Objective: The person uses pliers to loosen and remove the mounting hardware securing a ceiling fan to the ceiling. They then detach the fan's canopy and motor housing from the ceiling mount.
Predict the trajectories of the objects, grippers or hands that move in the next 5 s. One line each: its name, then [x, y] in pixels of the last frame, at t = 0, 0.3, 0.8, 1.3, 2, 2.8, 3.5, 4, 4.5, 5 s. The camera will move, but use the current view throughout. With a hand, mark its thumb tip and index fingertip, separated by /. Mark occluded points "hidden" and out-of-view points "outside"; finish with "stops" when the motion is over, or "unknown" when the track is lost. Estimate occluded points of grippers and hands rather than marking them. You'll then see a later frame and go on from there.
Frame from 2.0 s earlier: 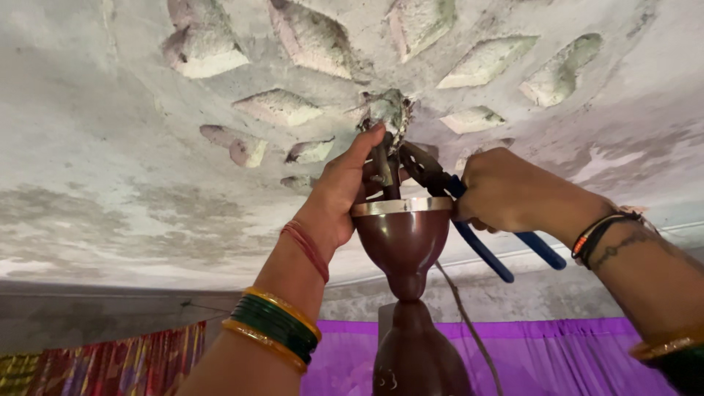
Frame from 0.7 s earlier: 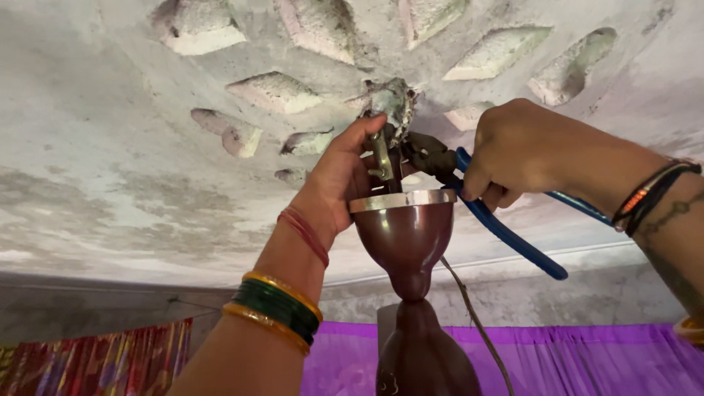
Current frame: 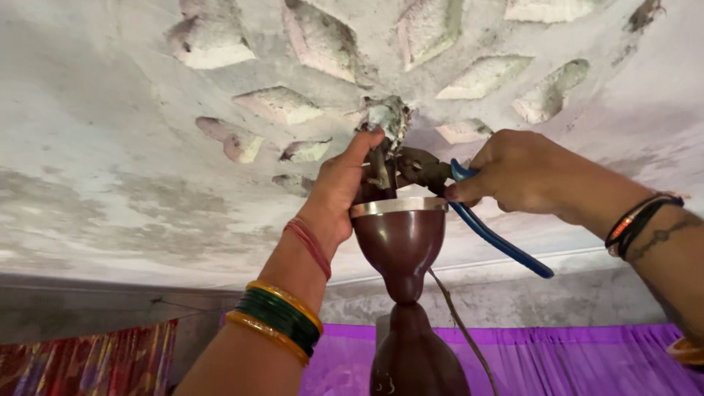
blue-handled pliers: [458, 185] [456, 182] [456, 174] [451, 184] [459, 193] [456, 185] [460, 177] [449, 193] [446, 207] [463, 204]
left hand: [379, 131]/[385, 155] [381, 127]/[396, 157] [374, 125]/[385, 153] [367, 125]/[392, 142] [380, 126]/[388, 150] [373, 129]/[388, 148] [383, 127]/[390, 152] [381, 122]/[392, 150] [381, 123]/[390, 152] [391, 123]/[393, 158]
right hand: [447, 193]/[476, 195] [453, 188]/[466, 190] [452, 175]/[473, 185] [453, 196]/[467, 201] [473, 206]/[479, 237] [477, 191]/[495, 224] [467, 175]/[485, 226] [449, 211]/[463, 234] [438, 227]/[442, 249] [463, 225]/[469, 241]

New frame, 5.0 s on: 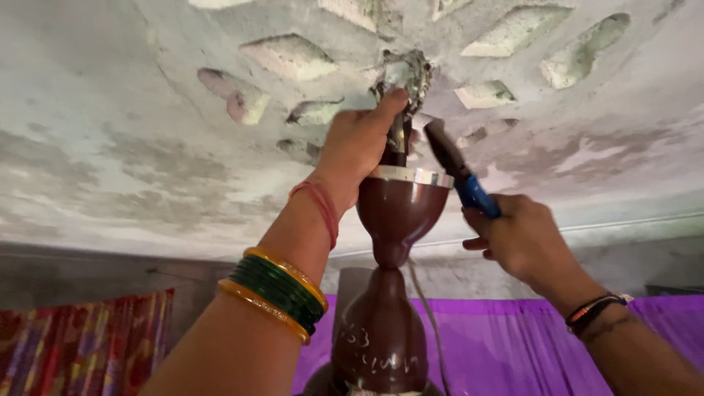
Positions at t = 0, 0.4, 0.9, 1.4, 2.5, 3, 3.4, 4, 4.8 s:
blue-handled pliers: [468, 187] [518, 171] [531, 203] [501, 163] [503, 173] [456, 172] [440, 166] [450, 155] [454, 139]
left hand: [401, 97]/[400, 136] [533, 179]/[467, 153] [510, 233]/[466, 223] [478, 208]/[466, 192] [425, 113]/[414, 93] [398, 80]/[394, 124] [385, 75]/[390, 109] [387, 75]/[392, 111] [387, 70]/[403, 102]
right hand: [466, 209]/[470, 225] [520, 199]/[521, 221] [524, 219]/[525, 230] [496, 192]/[500, 218] [497, 172]/[507, 215] [442, 190]/[483, 224] [433, 182]/[434, 209] [441, 172]/[442, 198] [449, 130]/[451, 166]

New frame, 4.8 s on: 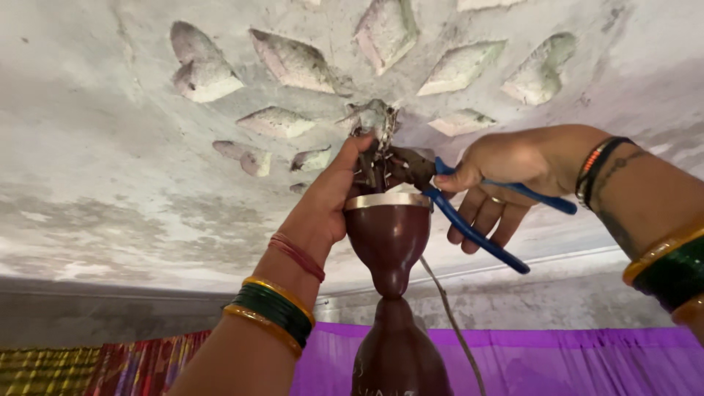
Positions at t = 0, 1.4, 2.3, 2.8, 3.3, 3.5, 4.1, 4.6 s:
blue-handled pliers: [444, 185] [424, 215] [466, 181] [439, 192] [441, 191] [441, 190] [444, 198] [446, 179]
left hand: [373, 134]/[394, 157] [366, 113]/[348, 138] [388, 153]/[369, 155] [387, 163]/[384, 163] [382, 161]/[385, 163] [382, 161]/[386, 164] [383, 165]/[390, 166] [375, 161]/[385, 163]
right hand: [433, 180]/[450, 207] [415, 171]/[420, 176] [479, 201]/[491, 231] [455, 206]/[490, 227] [459, 205]/[455, 223] [463, 211]/[462, 240] [474, 260]/[448, 251] [475, 220]/[477, 230]

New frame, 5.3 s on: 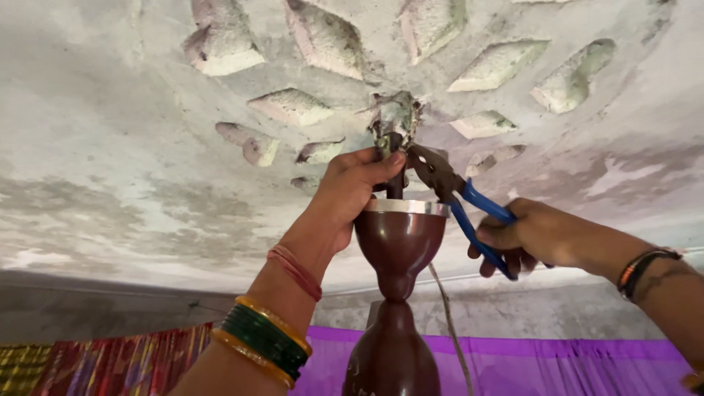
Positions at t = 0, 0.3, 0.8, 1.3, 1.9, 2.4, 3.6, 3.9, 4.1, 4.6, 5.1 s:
blue-handled pliers: [464, 199] [467, 202] [470, 195] [475, 207] [476, 194] [488, 192] [472, 184] [468, 186] stops
left hand: [403, 153]/[408, 161] [401, 151]/[410, 157] [407, 156]/[411, 163] [407, 162]/[411, 166] [399, 158]/[402, 165] [401, 161]/[406, 165] [397, 162]/[404, 160] stops
right hand: [474, 227]/[482, 249] [488, 248]/[500, 268] [497, 223]/[509, 245] [479, 215]/[483, 244] [478, 206]/[540, 222] [481, 214]/[554, 230] [466, 199]/[530, 214] [461, 197]/[504, 209] [467, 202]/[510, 214] [456, 206]/[508, 221] [453, 198]/[509, 216]

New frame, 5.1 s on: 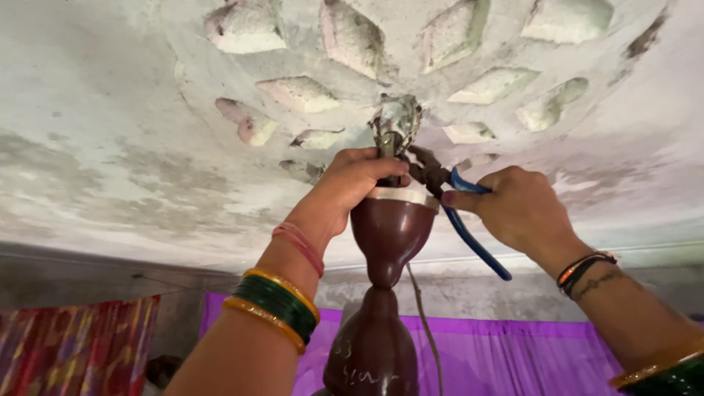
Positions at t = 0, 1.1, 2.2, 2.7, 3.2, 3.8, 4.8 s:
blue-handled pliers: [452, 191] [451, 194] [451, 184] [453, 182] [453, 184] [460, 174] [470, 177]
left hand: [401, 164]/[404, 167] [401, 161]/[400, 163] [398, 167]/[400, 162] [401, 162]/[403, 166] [418, 155]/[413, 160] [402, 170]/[407, 168] [401, 170]/[413, 151]
right hand: [444, 199]/[486, 219] [457, 243]/[462, 217] [482, 191]/[483, 192] [481, 189]/[486, 198] [458, 214]/[498, 177] [509, 212]/[508, 180] [509, 213]/[509, 188]

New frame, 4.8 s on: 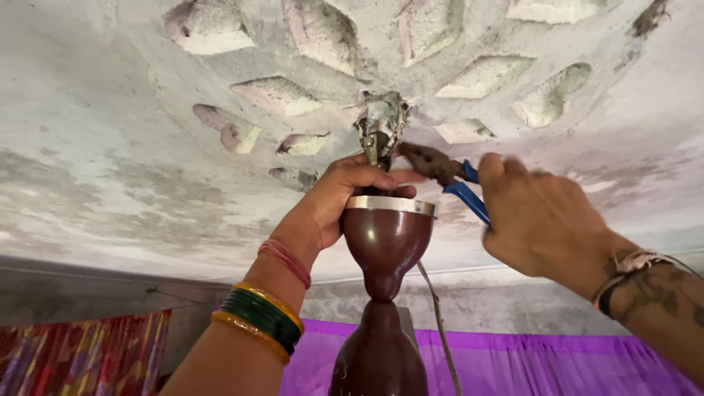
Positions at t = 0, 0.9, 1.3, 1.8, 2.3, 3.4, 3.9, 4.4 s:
blue-handled pliers: [465, 181] [328, 207] [330, 205] [342, 186] [339, 182] [326, 182] [327, 187] [354, 228]
left hand: [386, 178]/[401, 157] [348, 169]/[359, 148] [351, 162]/[359, 127] [372, 132]/[360, 131] [367, 120]/[366, 137] [354, 115]/[331, 119] [358, 117]/[339, 130] [361, 161]/[361, 157]
right hand: [511, 219]/[508, 191] [412, 142]/[410, 151] [392, 141]/[383, 147] [391, 144]/[378, 151] [388, 135]/[370, 137] [376, 131]/[364, 140] [380, 126]/[361, 143] [392, 161]/[390, 163]

